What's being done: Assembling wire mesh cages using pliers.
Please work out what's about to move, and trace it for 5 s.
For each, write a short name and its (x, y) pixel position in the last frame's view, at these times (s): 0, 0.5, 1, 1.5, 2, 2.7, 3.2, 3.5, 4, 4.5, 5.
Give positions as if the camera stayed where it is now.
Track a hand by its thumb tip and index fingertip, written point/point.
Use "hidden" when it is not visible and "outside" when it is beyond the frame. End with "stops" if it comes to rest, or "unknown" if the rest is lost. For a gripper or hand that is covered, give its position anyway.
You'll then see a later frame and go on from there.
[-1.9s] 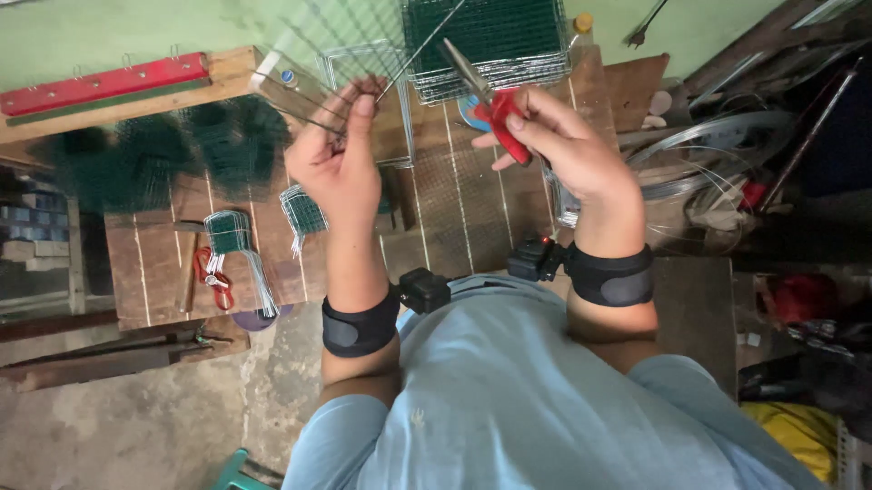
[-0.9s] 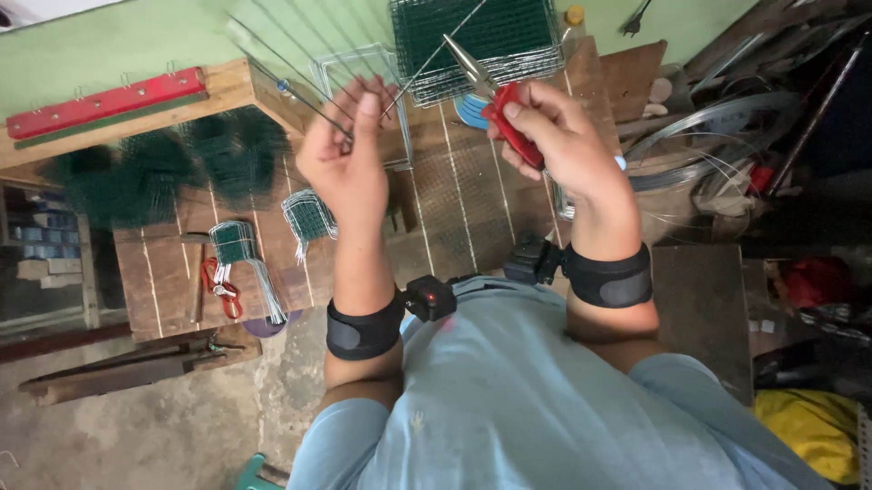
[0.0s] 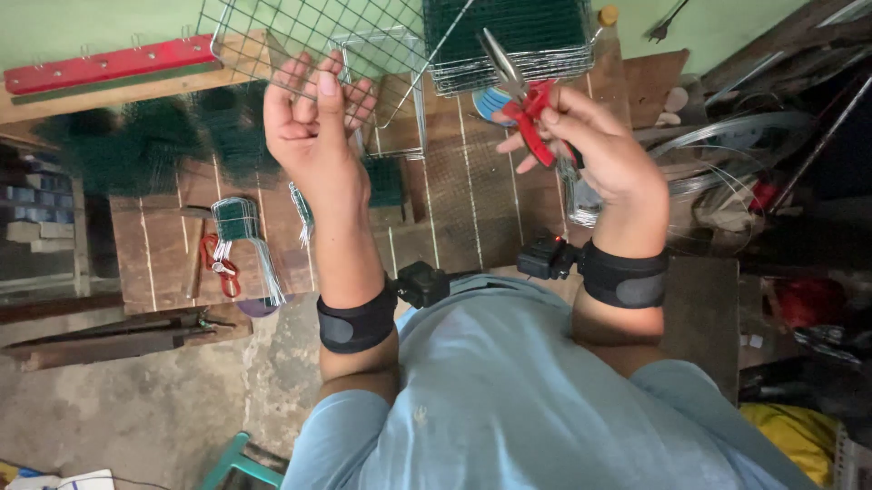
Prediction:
red-handled needle-nose pliers: (527, 103) (486, 128) (481, 125) (472, 125) (498, 140) (495, 120) (489, 110) (490, 111) (506, 119) (551, 139) (561, 137)
green wire mesh panel with silver frame: (341, 34) (341, 35) (364, 39) (401, 49) (363, 45) (400, 52) (417, 58) (412, 58) (375, 45) (457, 66) (442, 69)
left hand: (326, 80)/(305, 58) (346, 85)/(320, 49) (370, 94)/(350, 60) (401, 96)/(385, 74) (328, 85)/(319, 54) (388, 97)/(379, 76) (407, 102)/(397, 88) (401, 104)/(395, 92) (347, 77)/(310, 37) (316, 84)/(335, 46) (341, 75)/(328, 41)
right hand: (548, 110)/(519, 102) (511, 130)/(486, 134) (504, 122)/(479, 125) (499, 114)/(474, 128) (522, 123)/(492, 136) (507, 130)/(511, 139) (500, 126)/(509, 132) (502, 123)/(506, 128) (525, 131)/(527, 127) (560, 167)/(573, 147) (573, 169)/(583, 143)

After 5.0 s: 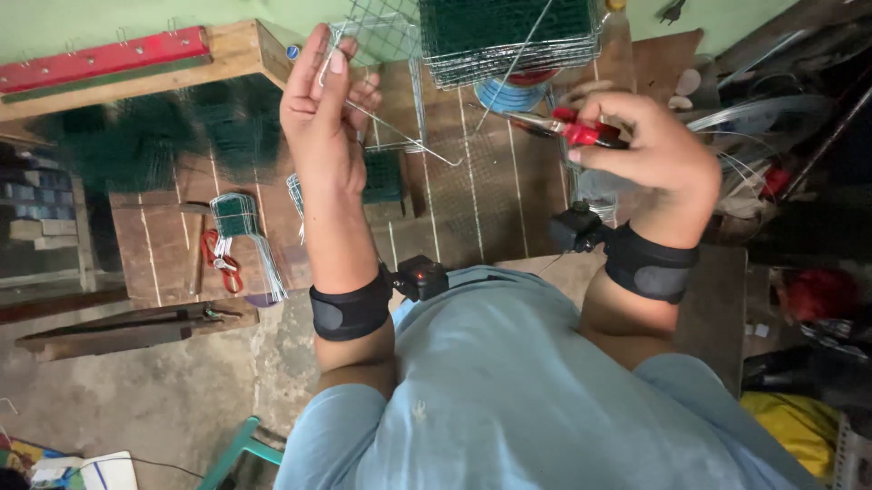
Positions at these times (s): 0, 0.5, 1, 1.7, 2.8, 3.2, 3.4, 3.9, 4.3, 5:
red-handled needle-nose pliers: (561, 127) (618, 56) (623, 42) (596, 42) (584, 55) (581, 68) (531, 119) (524, 112) (528, 110) (532, 108)
green wire mesh panel with silver frame: (439, 57) (482, 40) (475, 47) (378, 24) (400, 26) (240, 24) (240, 42) (278, 61) (305, 57) (265, 36)
left hand: (333, 65)/(320, 29) (421, 99)/(388, 38) (451, 96)/(417, 59) (458, 102)/(416, 40) (456, 113)/(444, 90) (409, 96)/(394, 72) (406, 92)/(394, 68) (417, 94)/(406, 71) (423, 96)/(412, 74) (399, 84)/(382, 61)
right hand: (574, 160)/(584, 134) (574, 110)/(602, 66) (571, 87)/(600, 65) (546, 71)/(571, 29) (557, 94)/(556, 52) (625, 58)/(565, 60) (564, 116)/(511, 108) (554, 113)/(510, 104) (561, 111)/(519, 109) (564, 94)/(525, 117)

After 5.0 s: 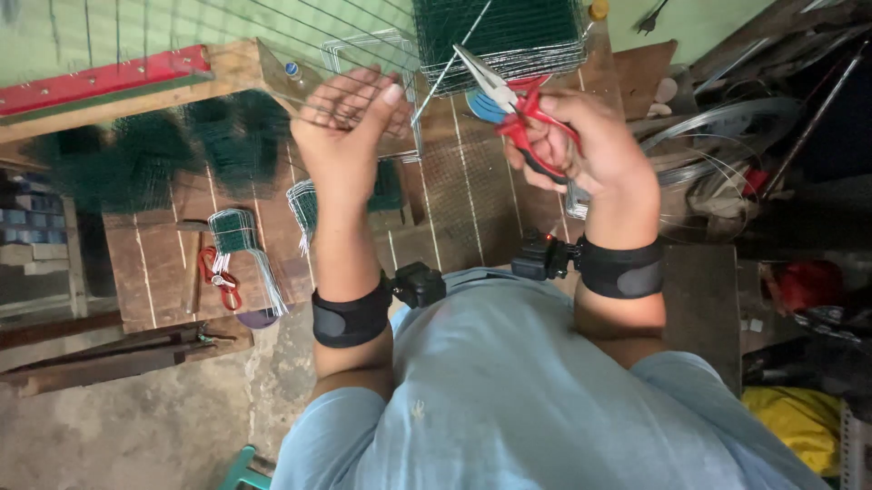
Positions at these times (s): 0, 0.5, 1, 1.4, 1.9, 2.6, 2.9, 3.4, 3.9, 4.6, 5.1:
red-handled needle-nose pliers: (519, 112) (517, 103) (503, 108) (495, 109) (510, 121) (513, 86) (504, 74) (515, 72) stops
green wire mesh panel with silver frame: (259, 48) (250, 52) (425, 83) (420, 68) (405, 67) (279, 67) (312, 65) (327, 73) (327, 75) (326, 75) (344, 71)
left hand: (390, 91)/(373, 69) (393, 90)/(380, 71) (405, 122)/(406, 81) (414, 115)/(404, 110) (364, 99)/(358, 75) (304, 104)/(267, 98) (342, 102)/(296, 91) (362, 111)/(322, 100) (365, 118)/(323, 110) (369, 116)/(327, 108) (374, 115)/(336, 108)
right hand: (549, 96)/(512, 120) (543, 106)/(513, 102) (517, 108)/(513, 119) (510, 110)/(509, 122) (534, 128)/(538, 135) (516, 123)/(502, 104) (495, 103)/(490, 76) (492, 104)/(500, 76) (491, 110)/(489, 78) (490, 98)/(502, 84) (493, 102)/(495, 82)

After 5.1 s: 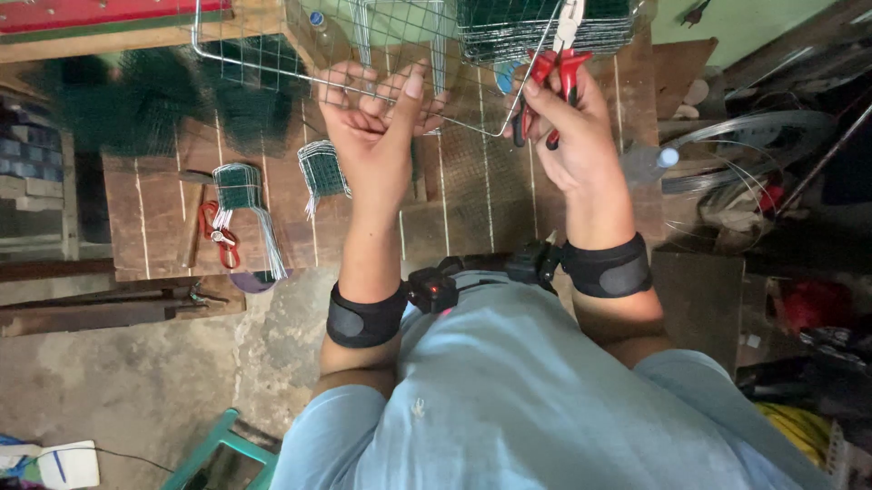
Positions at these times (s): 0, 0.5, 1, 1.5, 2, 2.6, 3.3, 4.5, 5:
red-handled needle-nose pliers: (559, 57) (552, 62) (525, 125) (506, 136) (496, 139) (499, 134) (520, 127) (493, 121) (507, 117)
green wire mesh panel with silver frame: (381, 34) (389, 41) (358, 34) (367, 38) (347, 40) (343, 42) (328, 41) (319, 46) (368, 35)
left hand: (410, 86)/(369, 74) (410, 87)/(369, 75) (376, 76)/(339, 52) (367, 61)/(331, 35) (366, 66)/(328, 38) (367, 70)/(331, 52) (367, 77)/(333, 73) (331, 76)/(282, 60) (332, 63)/(310, 45)
right hand: (533, 86)/(537, 65) (543, 89)/(533, 55) (547, 136)/(529, 136) (536, 133)/(515, 143) (531, 124)/(495, 140) (537, 119)/(507, 142) (553, 131)/(530, 133) (523, 120)/(532, 133) (546, 132)/(537, 122)

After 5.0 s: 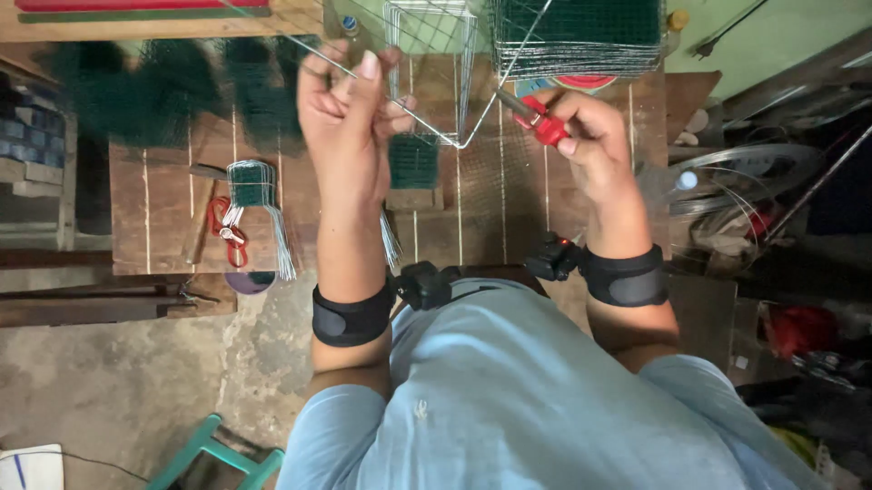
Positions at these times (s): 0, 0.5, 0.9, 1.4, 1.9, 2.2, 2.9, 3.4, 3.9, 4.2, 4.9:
red-handled needle-nose pliers: (540, 121) (564, 118) (557, 108) (580, 80) (572, 64) (558, 60) (580, 65) stops
green wire mesh panel with silver frame: (402, 41) (379, 14) (406, 19) (445, 12) (485, 14) (479, 7) (512, 29) (513, 22) (544, 55) (541, 58) (538, 38)
left hand: (367, 65)/(345, 47) (385, 68)/(351, 46) (419, 100)/(408, 104) (433, 100)/(424, 91) (442, 53)/(447, 40) (439, 52)/(443, 39) (459, 76)/(467, 63) (439, 38)/outside (460, 44)/(457, 34) (459, 49)/(457, 41) (460, 38)/(457, 28)
right hand: (563, 144)/(554, 133) (596, 131)/(576, 124) (569, 125)/(562, 137) (569, 101)/(583, 102) (562, 90)/(573, 73) (556, 76)/(566, 73) outside outside outside outside outside

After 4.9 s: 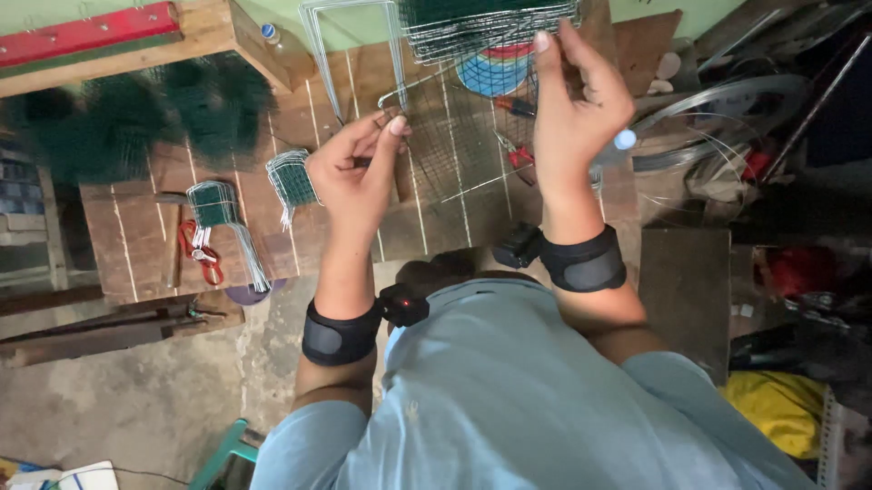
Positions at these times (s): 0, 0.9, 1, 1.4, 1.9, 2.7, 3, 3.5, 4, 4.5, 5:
green wire mesh panel with silver frame: (477, 116) (449, 140) (451, 141) (463, 145) (462, 142) (459, 129) (449, 127) (445, 125) (434, 109) (427, 105) (414, 105)
left hand: (396, 126)/(391, 115) (378, 120)/(372, 103) (381, 121)/(375, 104) (395, 123)/(391, 105) (384, 122)/(381, 105) (386, 114)/(381, 98) (374, 99)/(369, 82) (369, 100)/(365, 86) (347, 95)/(344, 81) (355, 105)/(346, 93) (345, 110)/(337, 100)
right hand: (543, 46)/(559, 29) (526, 72)/(528, 63) (531, 71)/(530, 66) (555, 74)/(547, 70) (550, 79)/(540, 82) (542, 59)/(550, 43) (546, 74)/(545, 55) (529, 67)/(530, 60) (522, 66)/(515, 57) (525, 52)/(512, 39) (509, 39)/(499, 27)

